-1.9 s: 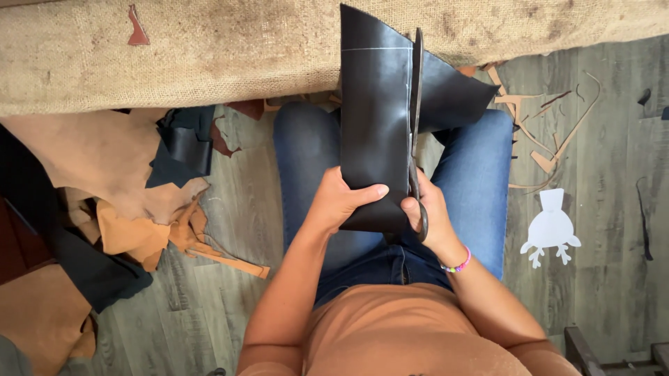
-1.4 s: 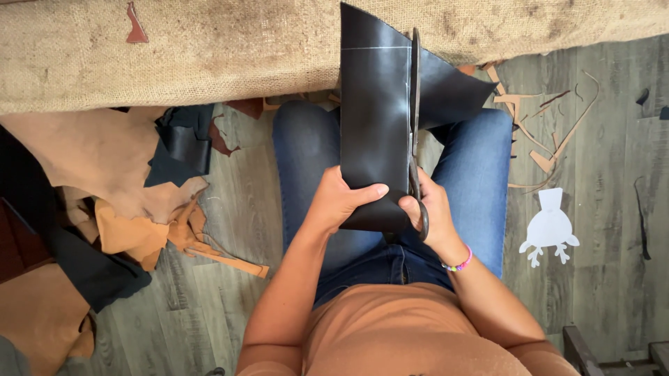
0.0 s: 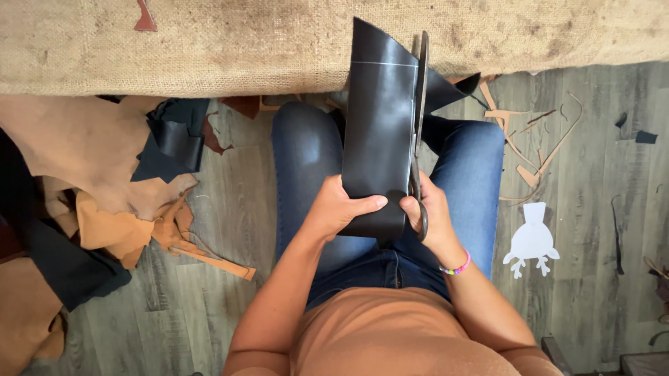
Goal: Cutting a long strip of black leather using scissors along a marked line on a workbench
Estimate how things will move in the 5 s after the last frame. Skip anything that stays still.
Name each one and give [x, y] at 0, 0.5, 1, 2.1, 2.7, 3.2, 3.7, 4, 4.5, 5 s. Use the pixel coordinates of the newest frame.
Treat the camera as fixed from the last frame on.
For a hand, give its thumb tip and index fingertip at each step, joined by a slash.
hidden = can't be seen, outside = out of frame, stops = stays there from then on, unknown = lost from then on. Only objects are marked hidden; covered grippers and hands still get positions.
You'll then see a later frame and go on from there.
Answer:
large metal scissors: [418, 141] [418, 140] [418, 140] [418, 127] [453, 115] [461, 171] [472, 233] [466, 253] [463, 244] [462, 241]
long black leather strip: [379, 141] [380, 149] [379, 149] [379, 154] [377, 168] [389, 187] [417, 191] [418, 205] stops
wide black leather offcut: [447, 92] [447, 97] [446, 98] [443, 98] [351, 136] stops
left hand: [386, 202]/[378, 181] [387, 213]/[380, 189] [385, 215]/[379, 192] [386, 220]/[380, 196] [378, 233]/[374, 211] [395, 206]/[387, 198] [417, 215]/[411, 202] [427, 212]/[387, 207] [430, 208]/[379, 193] [428, 206]/[377, 190]
right hand: [399, 194]/[396, 180] [407, 191]/[392, 171] [405, 194]/[394, 174] [400, 183]/[393, 166] [417, 166]/[419, 160] [398, 229]/[418, 212] [502, 308]/[449, 266] [511, 325]/[457, 286] [502, 315]/[460, 282] [506, 309]/[466, 284]

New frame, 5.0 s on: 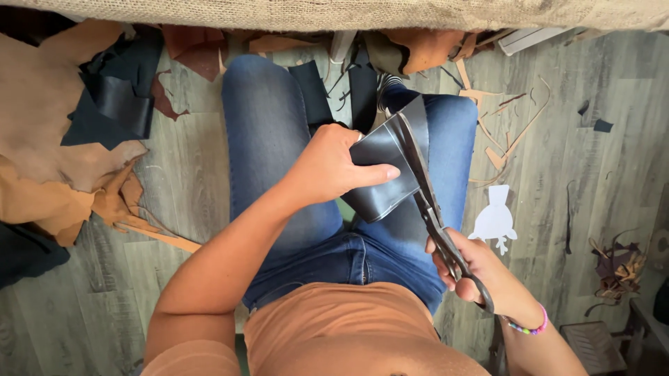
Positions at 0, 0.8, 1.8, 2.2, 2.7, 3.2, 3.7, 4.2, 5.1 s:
large metal scissors: [431, 214] [422, 219] [420, 218] [411, 219] [415, 218] [405, 218] [415, 218] [404, 218] [404, 216]
long black leather strip: [383, 172] [383, 178] [389, 187] [390, 192] [391, 194] [390, 198] [393, 200] [393, 204] [394, 206]
left hand: [396, 174]/[337, 153] [382, 181]/[329, 164] [386, 187]/[335, 170] [386, 194]/[336, 176] [387, 192]/[336, 174] [383, 188]/[335, 185] [386, 189]/[336, 180] [387, 193]/[338, 185] [383, 187]/[343, 189]
right hand: [475, 290]/[432, 262] [436, 280]/[431, 266] [452, 295]/[429, 267] [448, 300]/[416, 261] [425, 284]/[422, 265] [442, 294]/[414, 265] [441, 290]/[420, 266] [434, 295]/[407, 263] [433, 292]/[406, 259]

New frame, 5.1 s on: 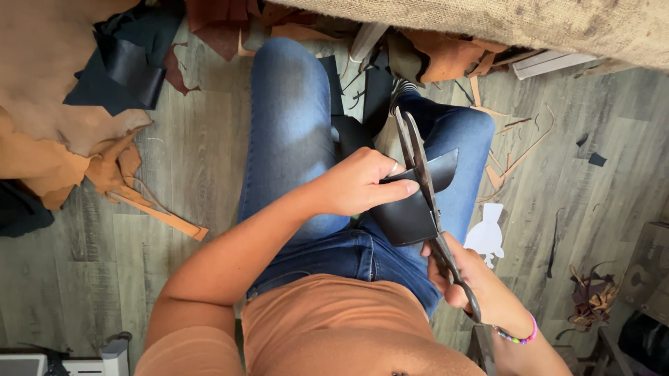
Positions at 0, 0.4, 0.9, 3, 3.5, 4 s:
large metal scissors: [434, 217] [435, 216] [431, 214] outside stops
long black leather strip: [403, 209] [404, 209] [402, 215] outside outside outside
wide black leather offcut: [349, 129] [349, 129] [349, 129] [418, 103] hidden hidden
left hand: [414, 187]/[373, 183] [415, 186]/[373, 184] [415, 192]/[374, 187] outside unknown
right hand: [458, 294]/[423, 261] [445, 288]/[429, 265] [441, 286]/[421, 258] [414, 121]/[419, 113] [340, 86]/[337, 88] [354, 89]/[352, 96]

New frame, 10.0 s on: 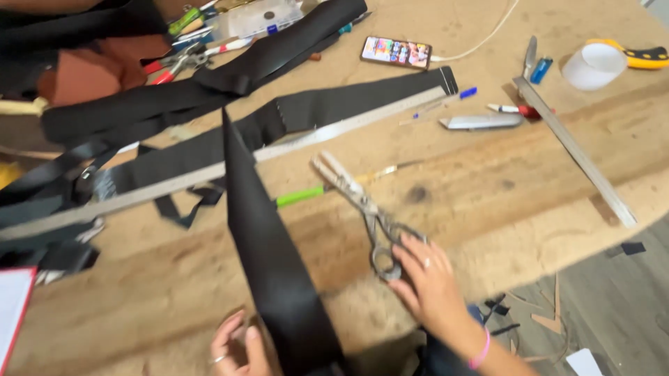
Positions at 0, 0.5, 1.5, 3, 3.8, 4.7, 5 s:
large metal scissors: [369, 212] [370, 211] [514, 185] stops
long black leather strip: [277, 266] [276, 262] [296, 283] [319, 341] [208, 373] [236, 357] [249, 358]
left hand: [253, 330]/[240, 320] [264, 287]/[264, 281] outside/[309, 362] [273, 348]/[295, 312] outside outside outside/[205, 356]
right hand: [390, 284]/[395, 250] [393, 281]/[398, 253] [372, 329]/[381, 296] outside/[378, 353] [451, 316]/[447, 300] [469, 258]/[469, 244] [398, 284]/[389, 267]

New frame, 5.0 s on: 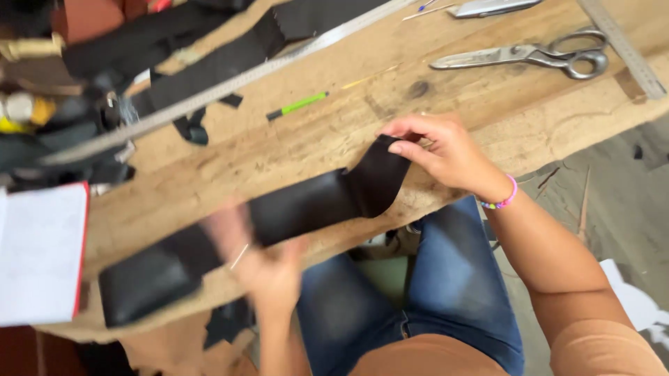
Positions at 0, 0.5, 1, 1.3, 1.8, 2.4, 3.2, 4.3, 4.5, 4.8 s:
large metal scissors: [526, 54] [529, 55] [531, 73] [513, 131] [430, 185] [421, 178] [421, 178] [512, 114] [531, 121] [521, 142]
long black leather strip: [267, 219] [249, 228] [244, 227] [244, 219] [246, 219] [247, 221] [246, 219] [290, 209] [329, 184] [333, 185]
left hand: [295, 228]/[227, 210] [373, 135]/[372, 139] [370, 139]/[353, 153] [374, 147]/[346, 158] [379, 155]/[340, 156] [381, 157]/[340, 155] [380, 156]/[341, 159] [377, 181]/[364, 156] [290, 221]/[275, 198] [188, 254]/[172, 265]
right hand: [394, 148]/[387, 134] [547, 62]/[546, 42] [561, 114]/[577, 83] [514, 178]/[521, 175] [457, 226]/[437, 223] [448, 221]/[434, 218] [451, 220]/[437, 219] [460, 136]/[489, 124] [490, 116]/[521, 113] [496, 123]/[510, 117]

